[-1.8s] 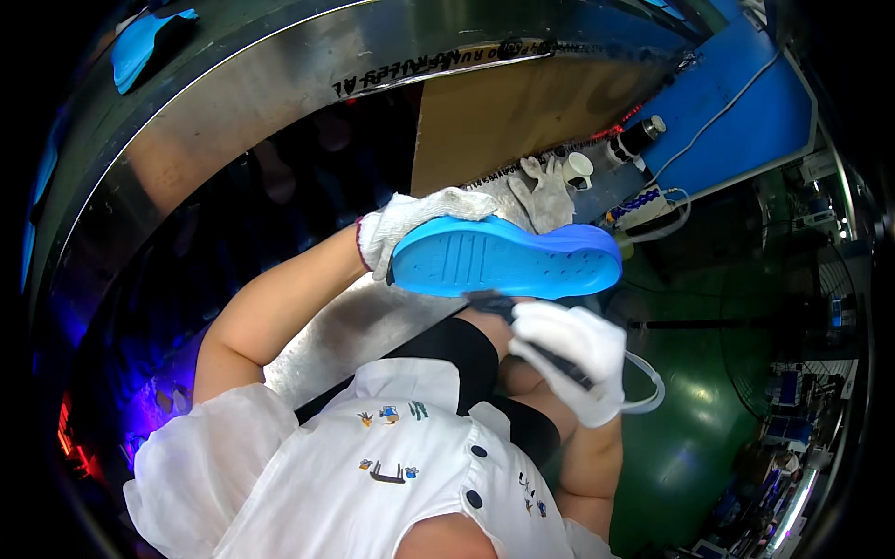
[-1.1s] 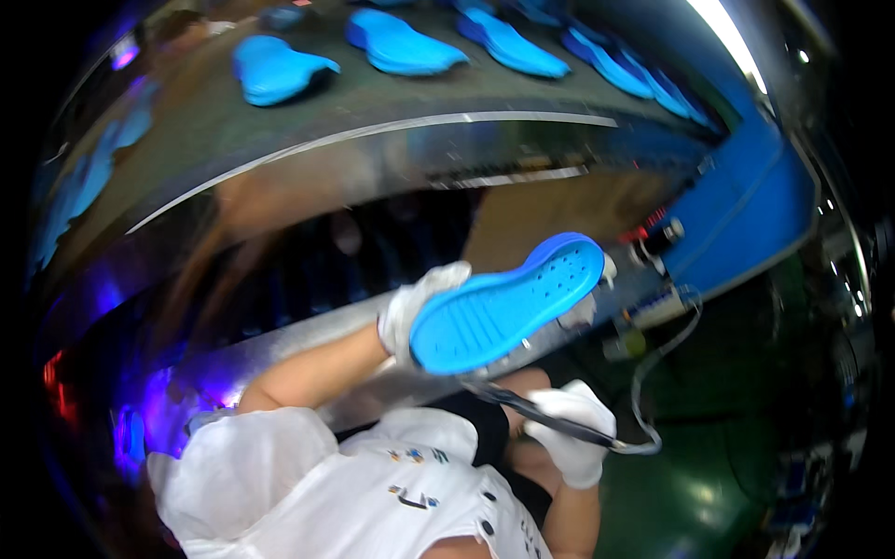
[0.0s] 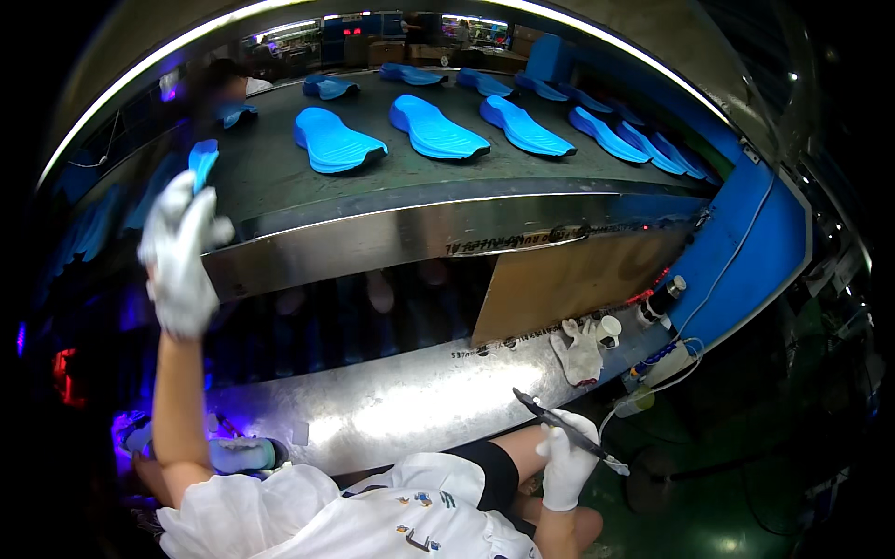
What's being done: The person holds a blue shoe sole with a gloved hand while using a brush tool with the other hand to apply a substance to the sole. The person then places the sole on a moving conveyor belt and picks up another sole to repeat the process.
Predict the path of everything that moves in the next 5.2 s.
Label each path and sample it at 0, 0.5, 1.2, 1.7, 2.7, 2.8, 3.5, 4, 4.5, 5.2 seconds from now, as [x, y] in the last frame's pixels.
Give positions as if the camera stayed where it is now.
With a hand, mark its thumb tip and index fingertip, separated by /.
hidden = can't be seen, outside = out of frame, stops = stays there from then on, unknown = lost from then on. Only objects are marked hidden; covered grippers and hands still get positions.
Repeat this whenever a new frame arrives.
black brush with hose: [564, 426] [566, 428] [545, 413] [519, 412] [534, 419] [509, 447] [514, 444] [533, 449] [541, 463] [556, 441]
blue shoe sole: [159, 173] [144, 193] [144, 193] hidden hidden hidden hidden hidden hidden hidden
blue shoe sole: [201, 168] [468, 393] [497, 379] [506, 388] [510, 375] [512, 380] [528, 407] [524, 395] [527, 376] [256, 156]
left hand: [208, 223]/[208, 192] [455, 434]/[452, 420] [464, 357]/[512, 376] [465, 374]/[514, 385] [474, 349]/[527, 370] [478, 341]/[531, 366] [525, 362]/[532, 378] [529, 354]/[542, 366] [527, 330]/[546, 362] [224, 216]/[342, 177]
right hand: [553, 429]/[562, 417] [568, 431]/[573, 424] [541, 409]/[548, 402] [514, 410]/[525, 396] [512, 426]/[525, 417] [497, 438]/[511, 427] [502, 451]/[510, 433] [525, 455]/[530, 436] [530, 460]/[540, 442] [539, 447]/[559, 430]

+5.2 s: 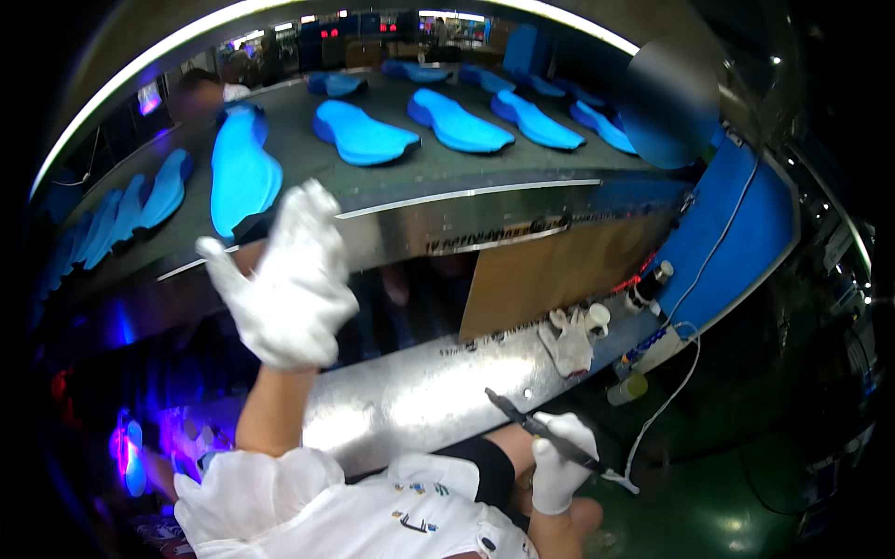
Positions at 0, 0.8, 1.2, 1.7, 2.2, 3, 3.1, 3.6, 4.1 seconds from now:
black brush with hose: [547, 435] [546, 423] [574, 418] [585, 433] [544, 388] [491, 432] [529, 408] [527, 420] [511, 430]
blue shoe sole: hidden [142, 204] [231, 187] [476, 385] [486, 379] [501, 372] [505, 370] [501, 360] [528, 391]
left hand: [213, 230]/[321, 186] [144, 229]/[138, 215] [262, 273]/[264, 254] [459, 405]/[461, 399] [460, 366]/[503, 382] [465, 355]/[522, 372] [466, 356]/[519, 371] [466, 343]/[522, 368] [509, 351]/[535, 378]
right hand: [530, 441]/[550, 424] [528, 428]/[541, 414] [570, 420]/[575, 408] [574, 422]/[580, 412] [529, 390]/[535, 386] [489, 425]/[496, 413] [501, 418]/[512, 404] [496, 429]/[507, 417] [485, 442]/[491, 429]

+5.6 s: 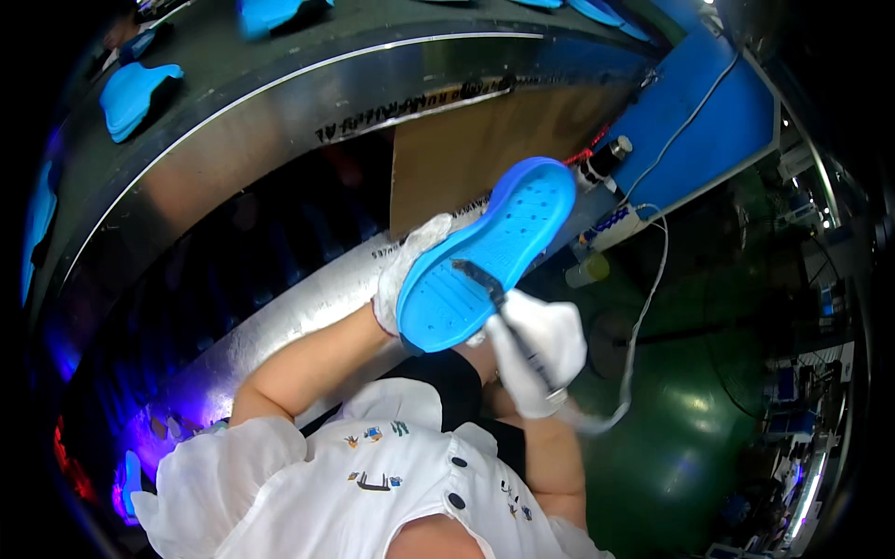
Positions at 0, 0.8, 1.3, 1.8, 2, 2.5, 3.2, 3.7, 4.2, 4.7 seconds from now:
black brush with hose: [509, 324] [515, 338] [528, 324] [525, 325] [515, 316] [478, 328] [461, 355] [456, 375] [469, 352] [465, 349]
blue shoe sole: hidden hidden [108, 227] [418, 281] [419, 269] [441, 271] [457, 279] [456, 273] [472, 280] [483, 297]
right hand: [483, 331]/[492, 313] [511, 350]/[523, 329] [518, 326]/[526, 312] [524, 327]/[530, 317] [510, 316]/[517, 307] [454, 324]/[464, 311] [453, 355]/[457, 338] [448, 366]/[455, 356] [454, 362]/[461, 348] [454, 353]/[458, 335]

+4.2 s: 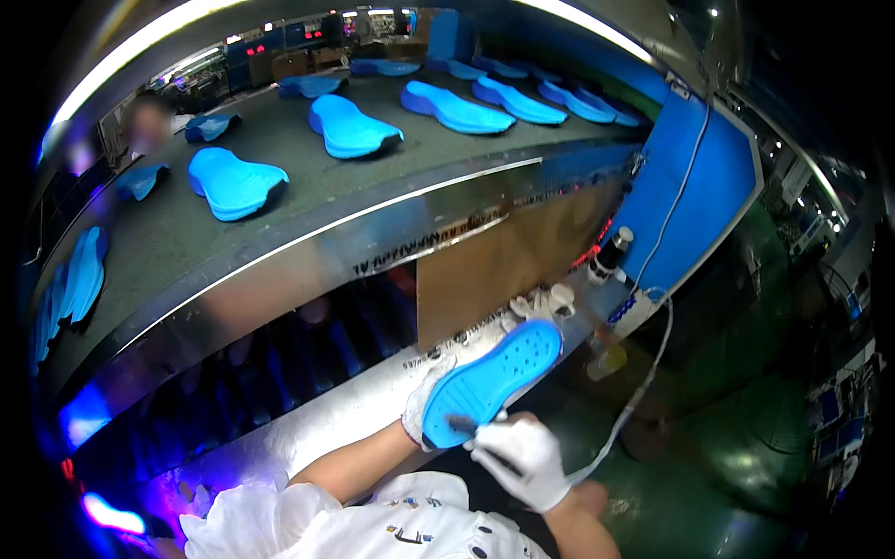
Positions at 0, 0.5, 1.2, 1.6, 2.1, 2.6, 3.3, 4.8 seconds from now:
black brush with hose: [489, 444] [487, 442] [507, 438] [509, 456] [507, 449] [536, 449] [524, 427] [558, 410]
blue shoe sole: [491, 383] [503, 398] [491, 394] [482, 394] [493, 387] [398, 334] [281, 160] [281, 160]
left hand: [447, 363]/[501, 383] [476, 371]/[505, 388] [473, 352]/[495, 363] [470, 345]/[483, 356] [478, 334]/[497, 336] [326, 313]/[415, 320] [368, 217]/[328, 194] [388, 435]/[387, 420]
right hand: [477, 454]/[482, 441] [476, 447]/[479, 431] [495, 449]/[496, 432] [505, 462]/[503, 445] [498, 458]/[498, 438] [510, 463]/[527, 442] [509, 437]/[519, 418] [547, 411]/[553, 400]

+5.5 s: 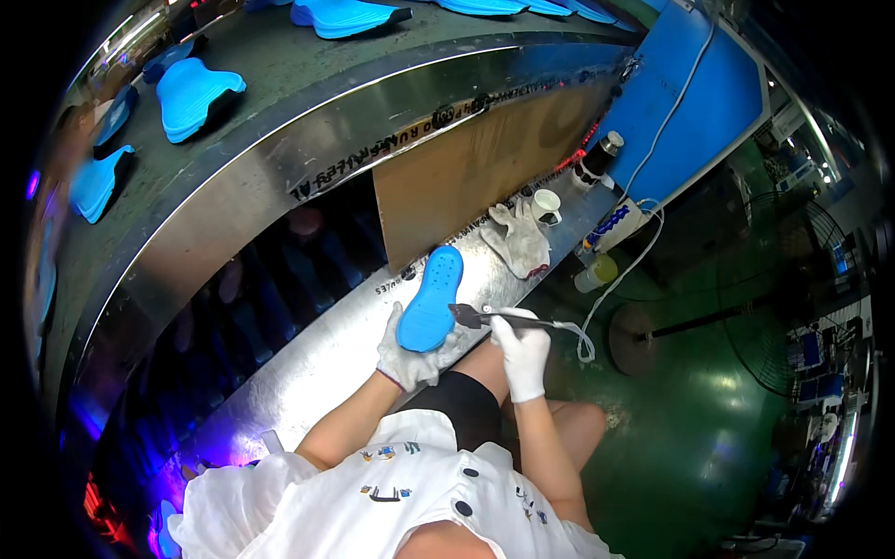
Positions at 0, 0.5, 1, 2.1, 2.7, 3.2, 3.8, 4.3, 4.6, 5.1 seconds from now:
black brush with hose: [503, 320] [472, 321] [490, 338] [486, 385] [528, 363] [541, 359] [541, 395] [539, 372] [511, 373] [504, 376]
blue shoe sole: [194, 96] [194, 96] [194, 96] [194, 96] [194, 96] [194, 96] [194, 96] [194, 96] [89, 157] [151, 132]
blue shoe sole: [431, 299] [454, 295] [449, 291] [494, 323] [494, 317] [481, 301] [405, 303] hidden [44, 257] [44, 257]
left hand: [395, 301]/[447, 305] [400, 311]/[466, 317] [388, 308]/[456, 301] [457, 282]/[479, 294] [454, 279]/[463, 277] [451, 258]/[483, 286] [319, 295]/[410, 283] [61, 221]/[59, 210] [182, 108]/[180, 77] [61, 240]/[60, 217]
right hand: [495, 318]/[496, 315] [460, 326]/[470, 315] [475, 339]/[483, 334] [480, 391]/[480, 374] [507, 377]/[509, 357] [531, 369]/[530, 347] [522, 411]/[534, 377] [521, 389]/[530, 363] [500, 385]/[510, 361] [480, 384]/[488, 368]

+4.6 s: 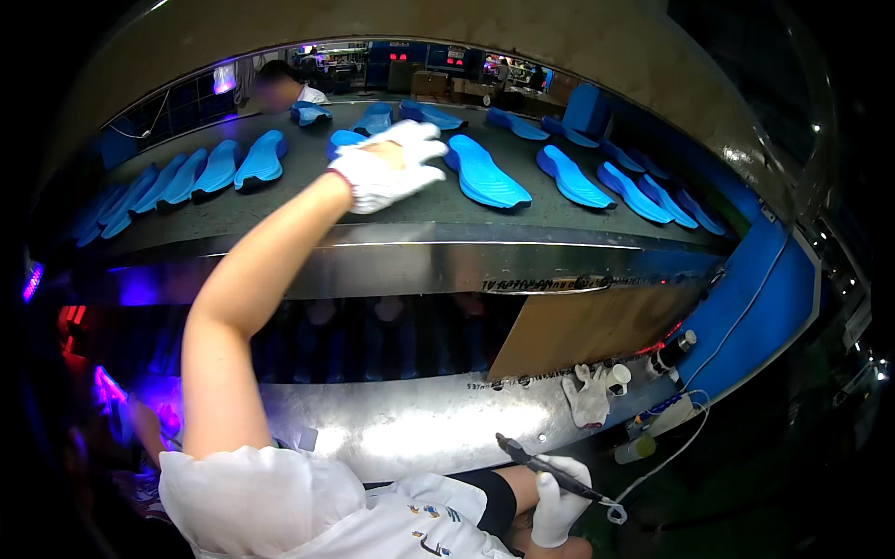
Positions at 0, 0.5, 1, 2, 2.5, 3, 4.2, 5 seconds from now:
black brush with hose: [550, 470] [543, 471] [564, 463] [512, 449] [510, 446] [517, 452] [559, 464] [556, 474]
blue shoe sole: [350, 145] [413, 179] [413, 179] [413, 179] [413, 179] [413, 179] hidden hidden
blue shoe sole: hidden hidden hidden [494, 415] [519, 413] [522, 406] [540, 436] [542, 411]
left hand: [429, 177]/[429, 151] [267, 165]/[272, 149] unknown
right hand: [538, 474]/[552, 461] [523, 470]/[534, 461] [549, 461]/[557, 452] [497, 442]/[503, 437] [504, 443]/[512, 436] [506, 451]/[515, 444] [544, 465]/[552, 451] [543, 478]/[552, 462]

